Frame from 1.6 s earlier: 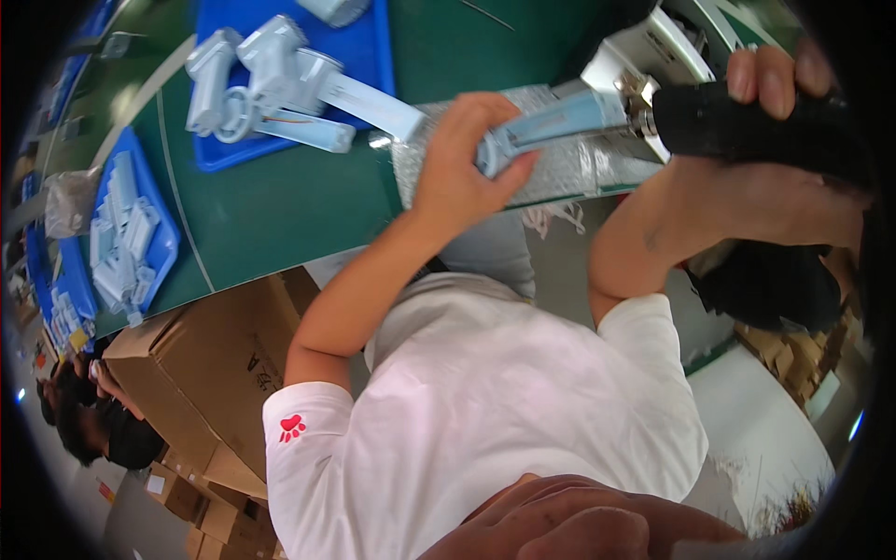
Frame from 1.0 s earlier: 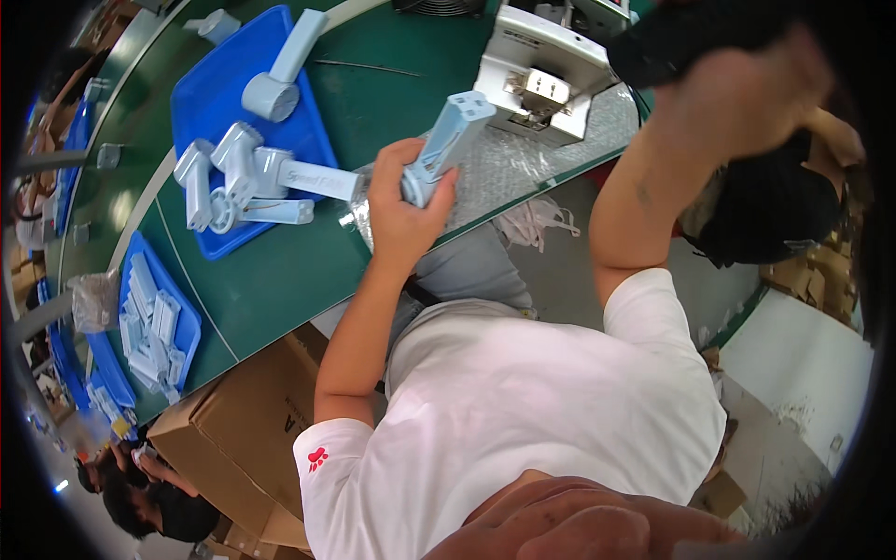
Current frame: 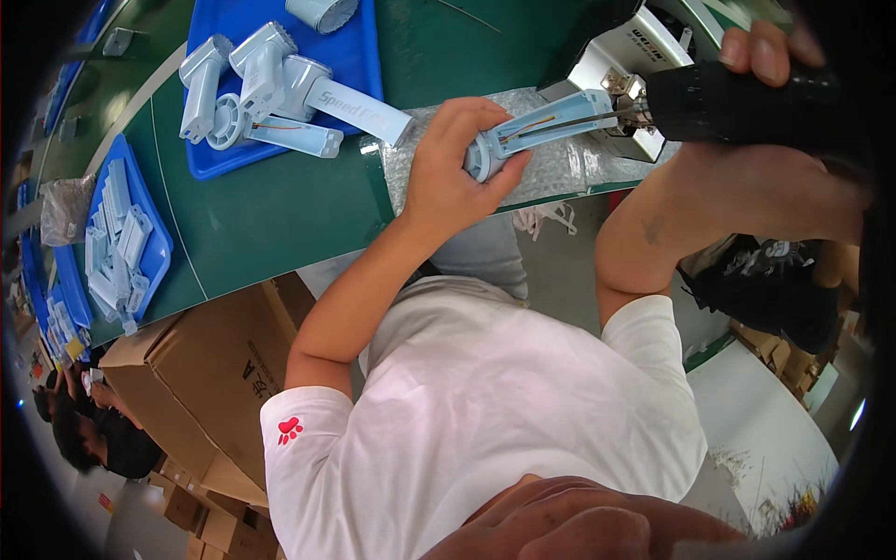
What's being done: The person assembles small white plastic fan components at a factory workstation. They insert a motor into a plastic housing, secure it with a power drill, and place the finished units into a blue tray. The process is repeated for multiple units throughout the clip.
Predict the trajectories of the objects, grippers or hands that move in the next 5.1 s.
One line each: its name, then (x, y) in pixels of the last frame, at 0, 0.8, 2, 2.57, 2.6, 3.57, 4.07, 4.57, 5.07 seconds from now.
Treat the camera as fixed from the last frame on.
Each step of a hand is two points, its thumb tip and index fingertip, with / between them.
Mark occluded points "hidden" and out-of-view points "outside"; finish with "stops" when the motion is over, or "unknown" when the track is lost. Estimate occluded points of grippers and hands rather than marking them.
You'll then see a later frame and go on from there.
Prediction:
black electric screwdriver: (735, 105) (745, 122) (830, 170) (798, 118) (792, 114) (724, 81) (725, 116) hidden hidden
pale blue handheld fan: (323, 11) (323, 11) outside outside outside (542, 127) (542, 132) (532, 113) (531, 116)
left hand: (519, 155)/(505, 123) (521, 160)/(506, 127) (346, 2)/outside outside (407, 5)/outside (533, 154)/(512, 116) (532, 160)/(516, 125) (515, 139)/(496, 105) (516, 144)/(498, 109)

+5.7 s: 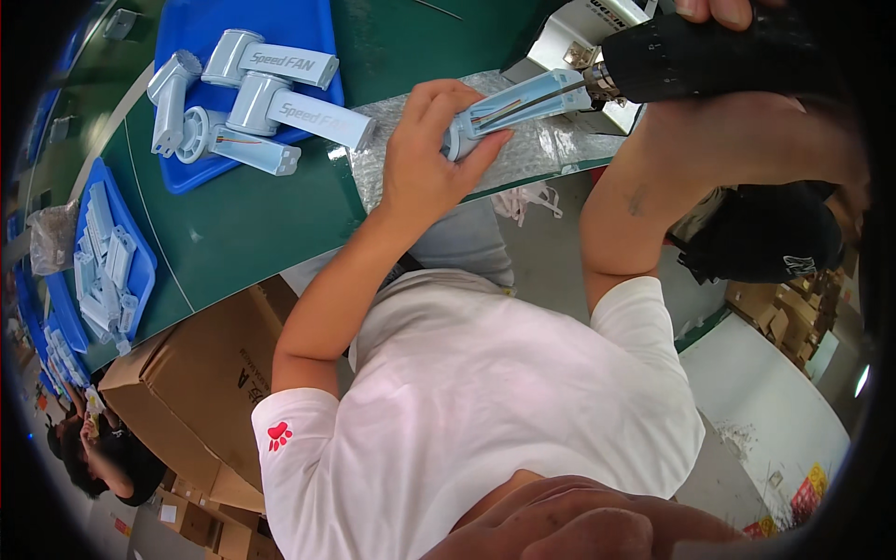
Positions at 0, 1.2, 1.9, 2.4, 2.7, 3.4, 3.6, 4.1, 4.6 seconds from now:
black electric screwdriver: (700, 59) hidden (725, 95) (707, 81) (708, 95) (827, 206) (792, 124) (796, 96) (752, 72)
pale blue handheld fan: (511, 109) (489, 105) (513, 112) (518, 115) (517, 118) outside hidden hidden hidden
pale blue handheld fan: (269, 60) (269, 60) (269, 60) (269, 60) (269, 60) (269, 60) (269, 60) (247, 44) (290, 41)
left hand: (503, 136)/(481, 103) (487, 132)/(470, 99) (501, 138)/(482, 107) (503, 139)/(483, 109) (503, 143)/(485, 111) outside unknown

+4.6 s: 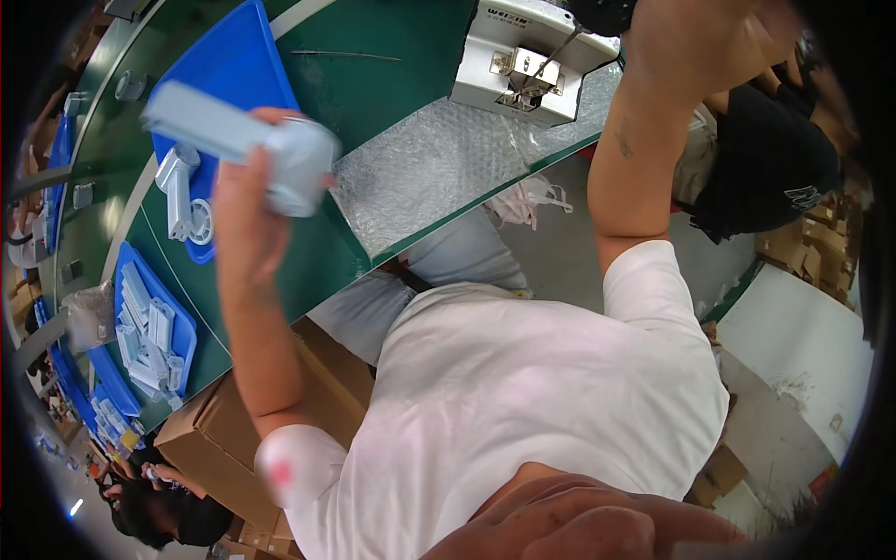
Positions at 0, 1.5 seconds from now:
black electric screwdriver: (605, 14) (533, 32)
pale blue handheld fan: (249, 143) (456, 133)
left hand: (260, 150)/(277, 113) (451, 154)/(420, 136)

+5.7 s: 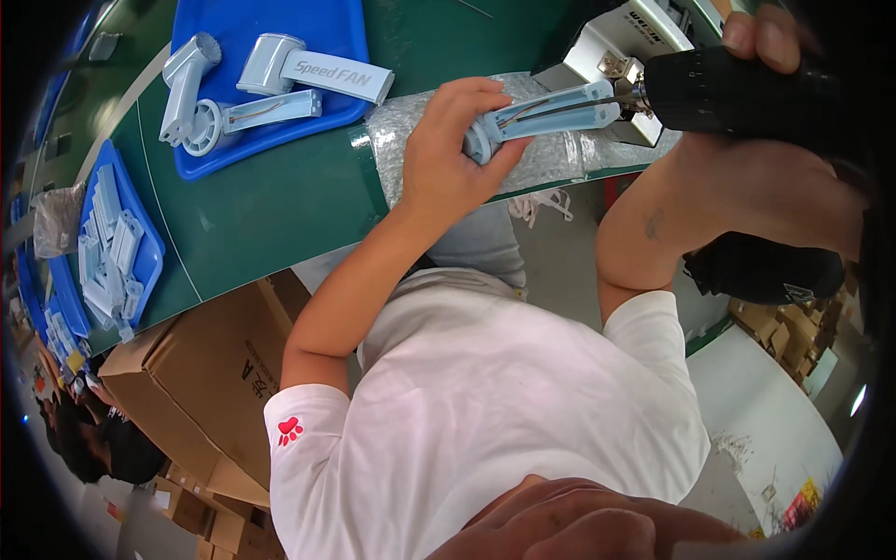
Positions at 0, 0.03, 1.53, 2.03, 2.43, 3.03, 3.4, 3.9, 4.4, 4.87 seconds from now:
black electric screwdriver: (735, 95) (734, 95) (842, 164) (832, 151) (804, 162) (780, 92) (806, 120) (759, 95) (713, 64) (721, 101)
pale blue handheld fan: (535, 116) (535, 116) outside outside outside hidden hidden hidden hidden hidden
pale blue handheld fan: (315, 70) (315, 70) (315, 70) (315, 70) (315, 70) (319, 39) outside (515, 101) (524, 115) (541, 121)
left hand: (526, 139)/(505, 102) (527, 139)/(505, 102) outside unknown

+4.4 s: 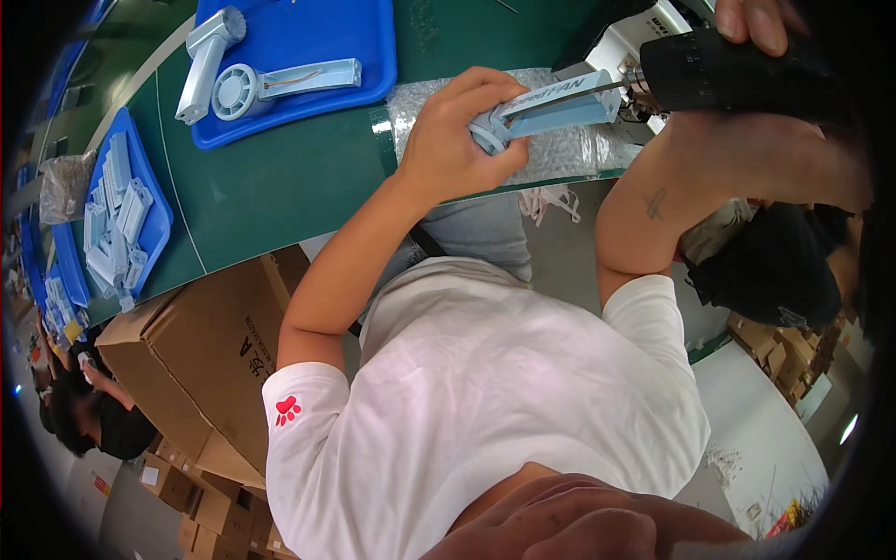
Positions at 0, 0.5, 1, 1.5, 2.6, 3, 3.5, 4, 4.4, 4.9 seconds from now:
black electric screwdriver: (728, 73) (734, 109) (824, 202) hidden (734, 87) (738, 112) (816, 134) (776, 103) (776, 118) (733, 92)
pale blue handheld fan: (543, 109) (558, 118) (534, 82) (525, 92) (539, 105) (540, 112) (516, 90) (518, 95) (533, 106) (541, 107)
left hand: (518, 136)/(524, 102) (529, 144)/(533, 104) (515, 114)/(501, 76) (504, 121)/(491, 85) (511, 128)/(502, 90) (511, 134)/(504, 97) (494, 116)/(487, 81) (494, 118)/(487, 87) (507, 126)/(502, 90) (516, 130)/(505, 93)

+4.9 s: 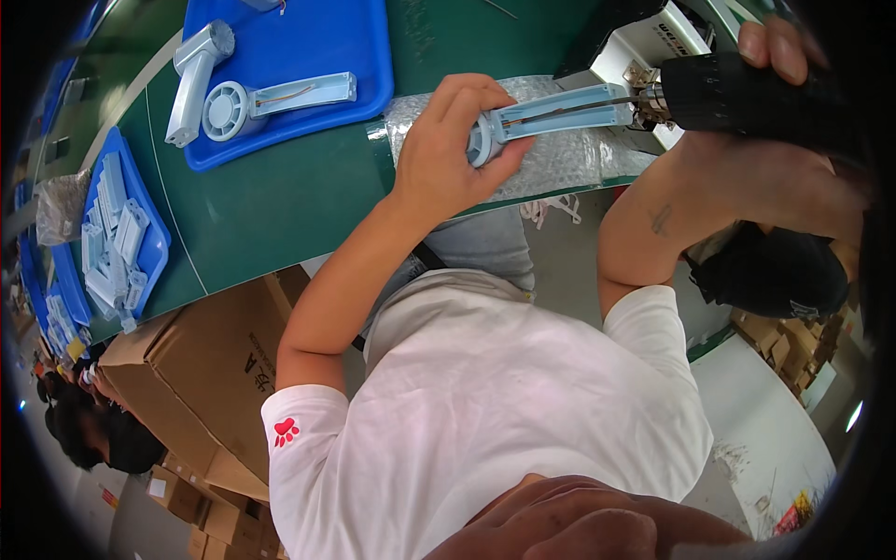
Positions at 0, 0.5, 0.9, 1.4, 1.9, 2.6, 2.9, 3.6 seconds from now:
black electric screwdriver: (742, 101) (749, 103) (758, 134) (852, 254) (817, 191) (810, 124) (801, 131) hidden
pale blue handheld fan: (543, 118) (546, 117) (546, 122) outside hidden hidden hidden hidden
pale blue handheld fan: (196, 78) (196, 78) (196, 78) (196, 78) (196, 78) (137, 67) (233, 63) (539, 99)
left hand: (518, 141)/(506, 103) (519, 141)/(506, 105) (521, 143)/(509, 107) outside outside (172, 62)/(156, 35) (261, 96)/(275, 41) (524, 132)/(517, 97)

